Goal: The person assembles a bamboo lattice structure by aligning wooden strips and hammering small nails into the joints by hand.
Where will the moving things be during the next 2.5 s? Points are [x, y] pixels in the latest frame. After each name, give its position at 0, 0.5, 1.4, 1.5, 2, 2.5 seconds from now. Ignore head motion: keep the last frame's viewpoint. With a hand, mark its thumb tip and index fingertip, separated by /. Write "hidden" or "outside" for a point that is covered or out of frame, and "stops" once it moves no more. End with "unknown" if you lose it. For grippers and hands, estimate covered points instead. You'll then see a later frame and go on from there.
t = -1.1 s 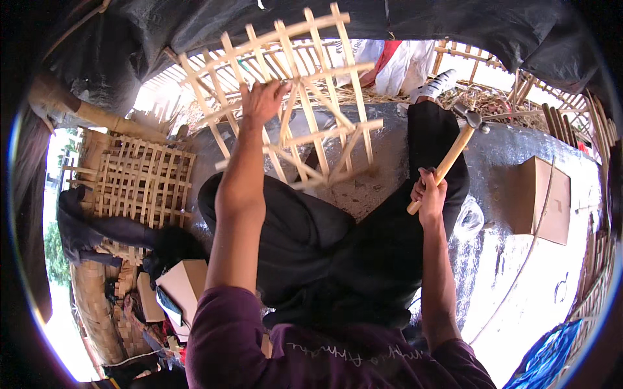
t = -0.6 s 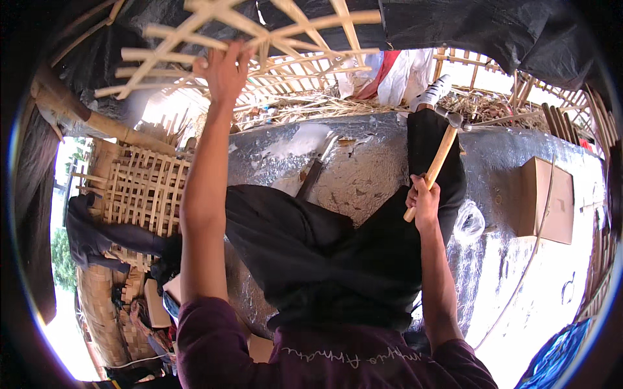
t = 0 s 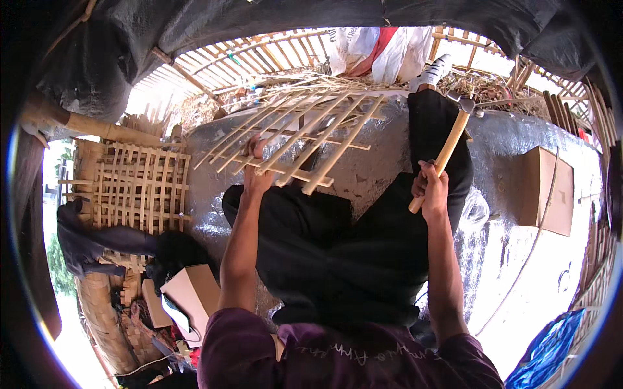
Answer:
curved bamboo lattice frame: [297, 136] [296, 141] [296, 138] [296, 137] [297, 138] [281, 134]
wooden-handled hammer: [448, 149] [413, 141] [378, 123] [375, 117] [388, 134] [364, 136]
left hand: [273, 156]/[265, 138] [301, 196]/[286, 168] [290, 174]/[300, 171] [291, 176]/[299, 173] [280, 176]/[282, 172] [235, 161]/[244, 163]
right hand: [423, 163]/[427, 173] [397, 164]/[406, 174] [377, 136]/[383, 137] [373, 128]/[380, 127] [385, 139]/[387, 148] [360, 139]/[363, 144]

